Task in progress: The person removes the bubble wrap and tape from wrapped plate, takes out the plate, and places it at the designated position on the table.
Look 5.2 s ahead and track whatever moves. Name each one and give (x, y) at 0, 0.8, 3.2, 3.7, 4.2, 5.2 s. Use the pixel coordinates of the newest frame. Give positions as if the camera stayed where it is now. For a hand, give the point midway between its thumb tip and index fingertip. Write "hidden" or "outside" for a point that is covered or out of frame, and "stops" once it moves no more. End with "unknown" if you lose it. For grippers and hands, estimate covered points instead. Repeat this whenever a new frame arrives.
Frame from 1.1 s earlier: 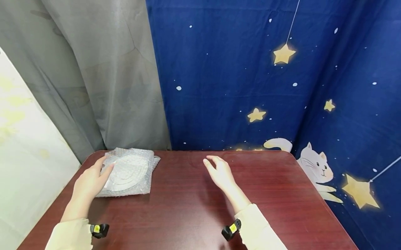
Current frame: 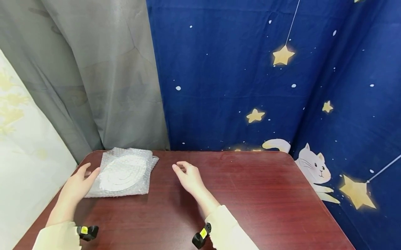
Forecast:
right hand: (170, 165) (153, 168) (141, 173) (142, 175) (142, 175) (148, 175)

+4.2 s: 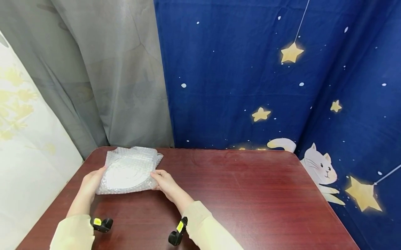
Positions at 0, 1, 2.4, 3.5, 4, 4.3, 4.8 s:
white plate with dark blue rim: (130, 172) (133, 171) (151, 163) (172, 167) (184, 169) (192, 171) (203, 175)
clear bubble wrap sheet: (130, 171) (133, 170) (152, 163) (173, 167) (185, 170) (193, 173) (205, 177)
left hand: (97, 169) (103, 168) (123, 162) (145, 165) (159, 169) (169, 172) (181, 178)
right hand: (146, 173) (153, 173) (171, 166) (190, 172) (202, 174) (210, 176) (221, 181)

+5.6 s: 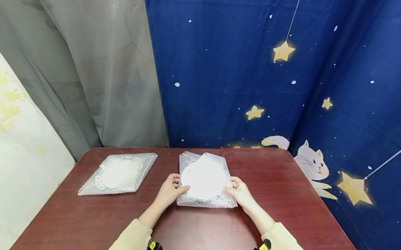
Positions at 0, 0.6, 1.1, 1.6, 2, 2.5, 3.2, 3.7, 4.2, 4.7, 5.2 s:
right hand: (221, 185) (218, 185) (218, 186) (218, 180) (212, 180) (204, 179) (192, 171) (187, 172) (185, 172) (186, 173) (187, 175)

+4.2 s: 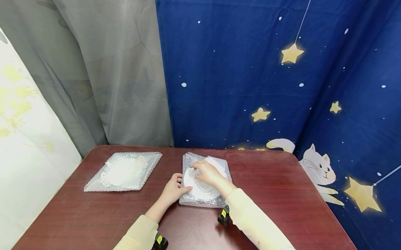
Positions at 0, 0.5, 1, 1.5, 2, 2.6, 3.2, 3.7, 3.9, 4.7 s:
clear bubble wrap sheet: (206, 181) (206, 182) (206, 182) (207, 181) (207, 181) (208, 181) (209, 181) (210, 180) (211, 180) (215, 181)
right hand: (189, 172) (190, 173) (191, 175) (191, 175) (193, 172) (199, 166) (213, 165) (226, 165) (232, 167) (250, 173)

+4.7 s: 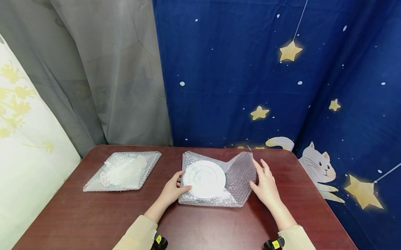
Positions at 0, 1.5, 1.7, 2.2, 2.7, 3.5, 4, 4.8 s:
left hand: (185, 179) (185, 179) (186, 182) (187, 188) (186, 195) (180, 204) (180, 197) (176, 197)
right hand: (249, 172) (249, 182) (247, 183) (243, 187) stops

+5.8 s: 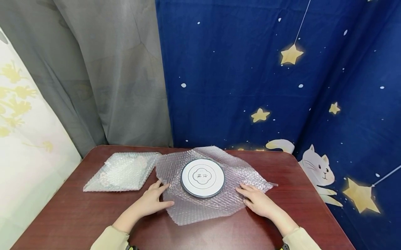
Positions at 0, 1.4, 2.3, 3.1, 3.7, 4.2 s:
right hand: (236, 196) (235, 195) (233, 178) (233, 179) (234, 180) (234, 182)

